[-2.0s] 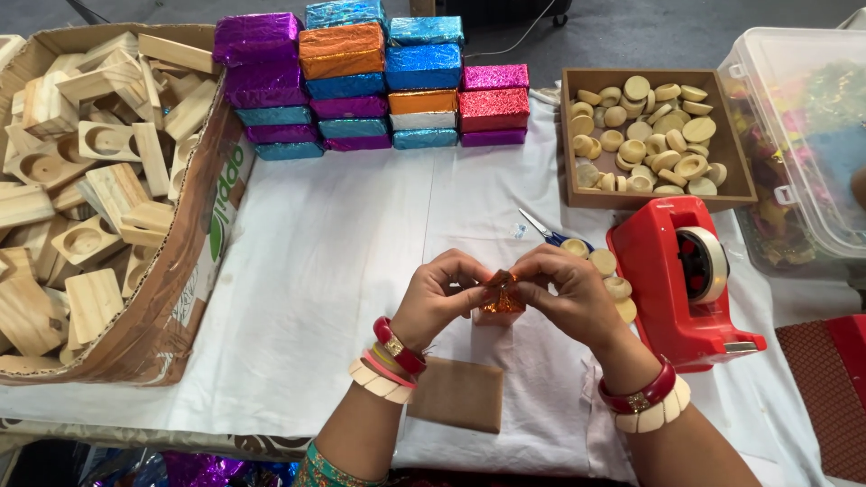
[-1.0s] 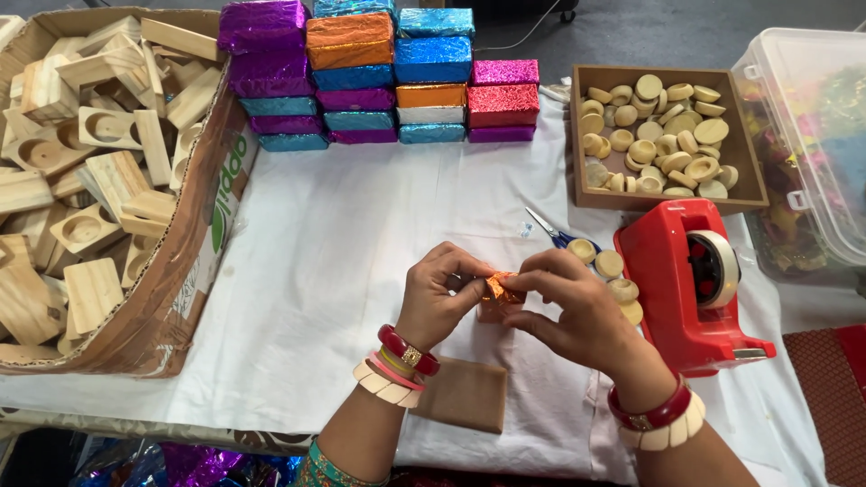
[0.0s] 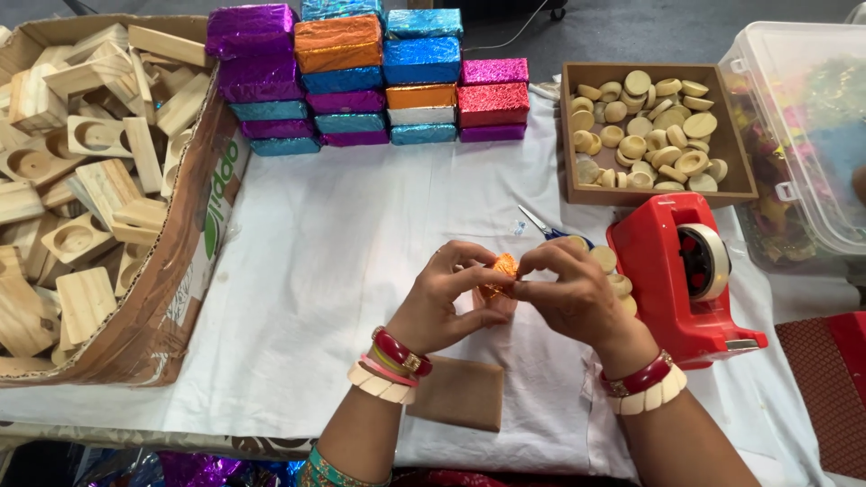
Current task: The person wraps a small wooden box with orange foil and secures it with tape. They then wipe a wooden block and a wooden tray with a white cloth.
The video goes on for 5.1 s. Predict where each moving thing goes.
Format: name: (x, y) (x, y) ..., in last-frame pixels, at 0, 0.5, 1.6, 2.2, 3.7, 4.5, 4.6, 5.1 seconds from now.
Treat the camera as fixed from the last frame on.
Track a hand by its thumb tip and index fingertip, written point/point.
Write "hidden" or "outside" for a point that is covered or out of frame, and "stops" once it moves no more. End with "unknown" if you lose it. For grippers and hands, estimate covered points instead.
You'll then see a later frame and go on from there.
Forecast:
small box wrapped in orange foil: (499, 281) (486, 282) (473, 259) (464, 254) (466, 249) (467, 257) (483, 261) (469, 280)
left hand: (504, 313)/(508, 278) (489, 274)/(472, 234) (479, 274)/(461, 244) (472, 268)/(453, 241) (477, 267)/(453, 237) (456, 251)/(451, 229) (454, 256)/(457, 230) (392, 231)/(421, 207)
right hand: (517, 292)/(511, 289) (517, 292)/(499, 280) (725, 324)/(717, 321) (760, 315)/(755, 317) (486, 264)/(486, 264) (483, 266)/(506, 236) (483, 289)/(494, 231) (475, 309)/(475, 264)

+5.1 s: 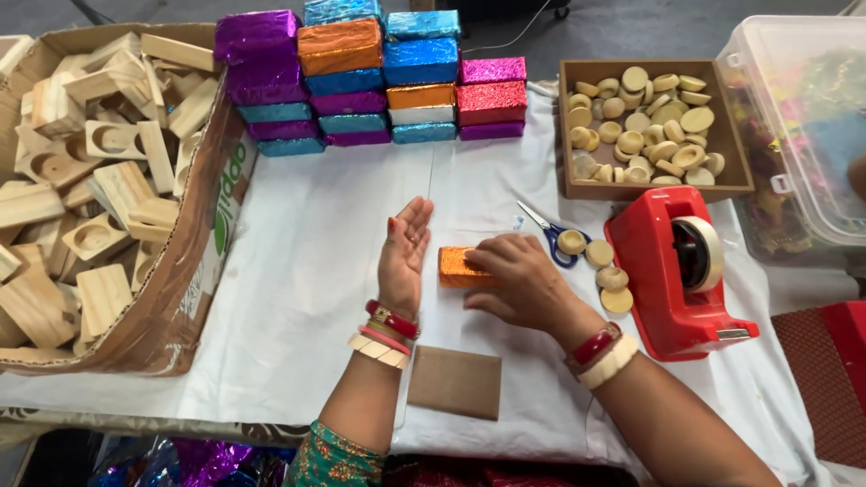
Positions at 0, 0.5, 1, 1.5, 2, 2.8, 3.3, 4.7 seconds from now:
small box wrapped in orange foil: (467, 266) (476, 275) (475, 274) (484, 273) (474, 275) (465, 272) (458, 251) (464, 102)
left hand: (391, 220)/(420, 199) (411, 240)/(438, 202) (426, 250)/(438, 199) (439, 253)/(427, 198) (457, 306)/(455, 246) (447, 304)/(441, 253) (445, 274)/(424, 233) (411, 234)/(406, 229)
right hand: (473, 294)/(471, 251) (565, 218)/(507, 207) (510, 253)/(489, 198) (555, 217)/(517, 188) (498, 296)/(490, 247) (489, 303)/(482, 248) (486, 277)/(484, 237) (495, 113)/(488, 75)

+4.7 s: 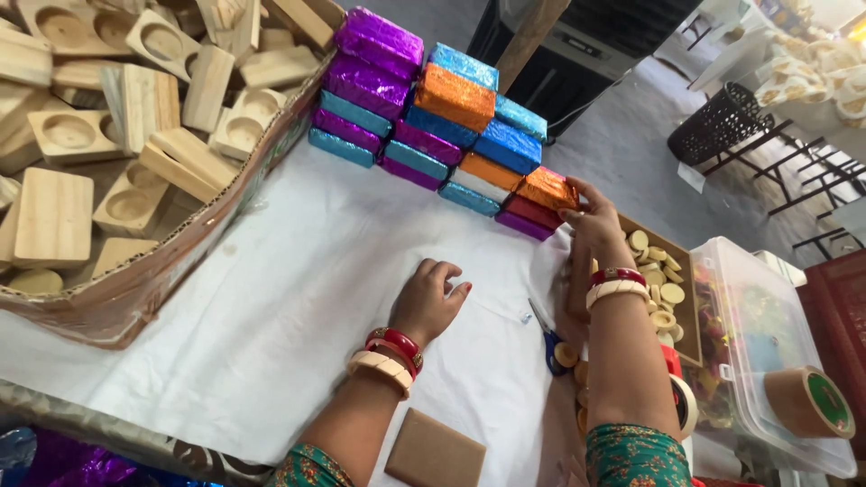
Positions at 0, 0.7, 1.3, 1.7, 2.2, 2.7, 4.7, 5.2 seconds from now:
small box wrapped in orange foil: (549, 191) (551, 202) (563, 179) (557, 169) stops
wooden block with swivel lid: (303, 20) (303, 20) (303, 20) (303, 20) (303, 20) (303, 20) (281, 2) outside
left hand: (467, 285)/(458, 275) (463, 285)/(451, 276) (471, 291)/(463, 284) (472, 288)/(464, 282) (473, 285)/(465, 280) (485, 285)/(476, 275) unknown
right hand: (561, 211)/(568, 178) (478, 307)/(474, 293) (574, 200)/(578, 167) (565, 187)/(569, 152) (595, 157)/(629, 132) (564, 273)/(596, 253) (256, 75)/(249, 39) outside

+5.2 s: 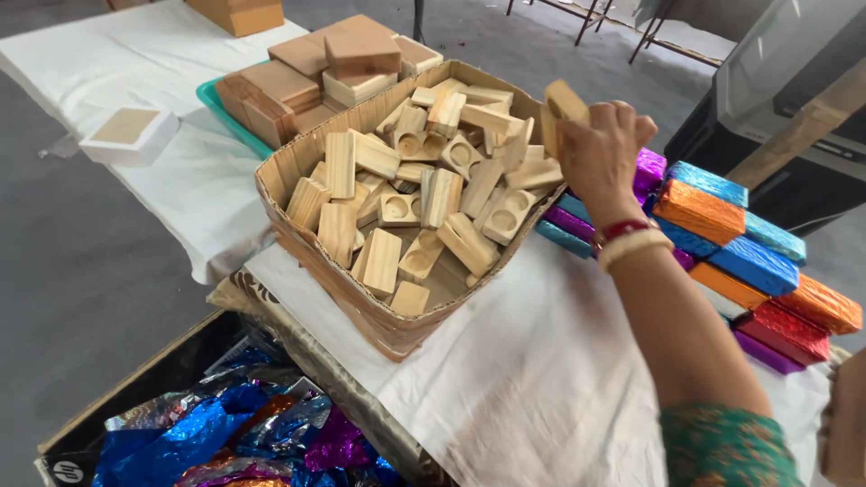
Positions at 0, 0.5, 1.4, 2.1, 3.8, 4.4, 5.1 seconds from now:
wooden block with swivel lid: (563, 115) (607, 424) (620, 440) (616, 445) (677, 427) (725, 429) (724, 476)
right hand: (565, 134)/(565, 131) (687, 452)/(668, 439) outside outside/(723, 474) outside/(741, 484) outside outside

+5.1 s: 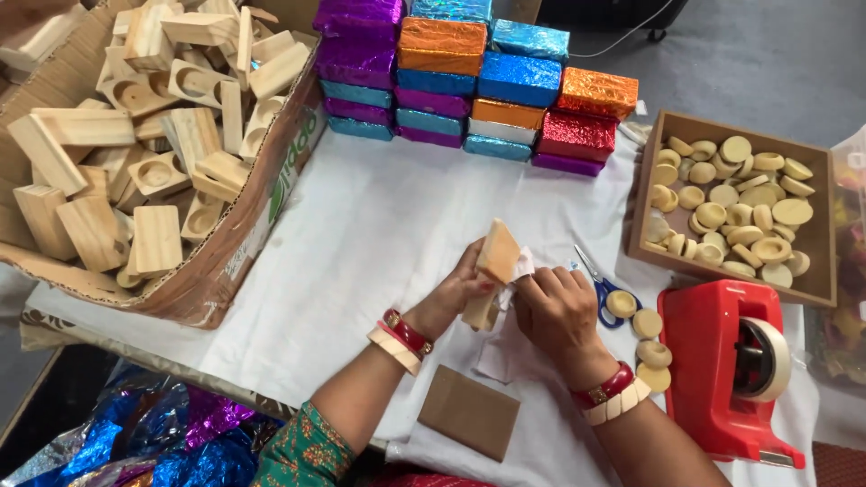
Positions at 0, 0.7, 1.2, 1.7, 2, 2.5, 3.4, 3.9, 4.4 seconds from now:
wooden block with swivel lid: (491, 271) (463, 261) (468, 298) (459, 274) (444, 272) (458, 288) (451, 267) (445, 252) (491, 240)
white wiping cloth: (510, 311) (530, 324) (511, 363) (518, 307) (486, 322) (490, 359) (484, 324) (498, 321) (515, 267)
left hand: (489, 283)/(498, 240) (466, 255)/(480, 225) (500, 297)/(500, 264) (470, 254)/(485, 239) (456, 248)/(473, 237) (453, 257)/(473, 243) (469, 252)/(447, 233) (426, 230)/(422, 223) (460, 255)/(472, 248)
right hand: (521, 285)/(523, 289) (551, 293)/(540, 278) (485, 309)/(478, 285) (539, 279)/(531, 260) (488, 314)/(474, 303) (475, 329)/(477, 316) (483, 316)/(471, 277) (505, 310)/(496, 305) (502, 295)/(474, 285)

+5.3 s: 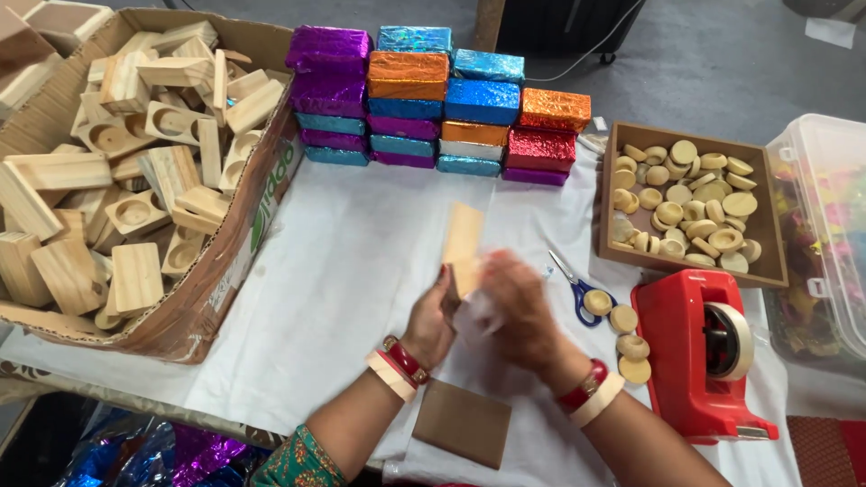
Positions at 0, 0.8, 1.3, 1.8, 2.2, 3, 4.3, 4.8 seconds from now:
wooden block with swivel lid: (461, 252) (466, 244) (499, 269) (457, 263) (455, 276) (422, 293) (438, 308) (444, 300)
white wiping cloth: (484, 308) (462, 290) (465, 279) (522, 284) (494, 276) (505, 292) (445, 332) (480, 294)
left hand: (438, 270)/(466, 262) (425, 263)/(462, 263) (460, 287)/(479, 282) (411, 254)/(446, 250) (442, 275)/(453, 250) (397, 255)/(448, 241) (437, 269)/(469, 262) (432, 266)/(438, 247)
right hand: (483, 301)/(477, 267) (479, 305)/(478, 273) (480, 307)/(489, 269) (527, 274)/(521, 279) (472, 310)/(497, 282) (504, 301)/(514, 287) (466, 350)/(463, 317) (503, 293)/(491, 257)

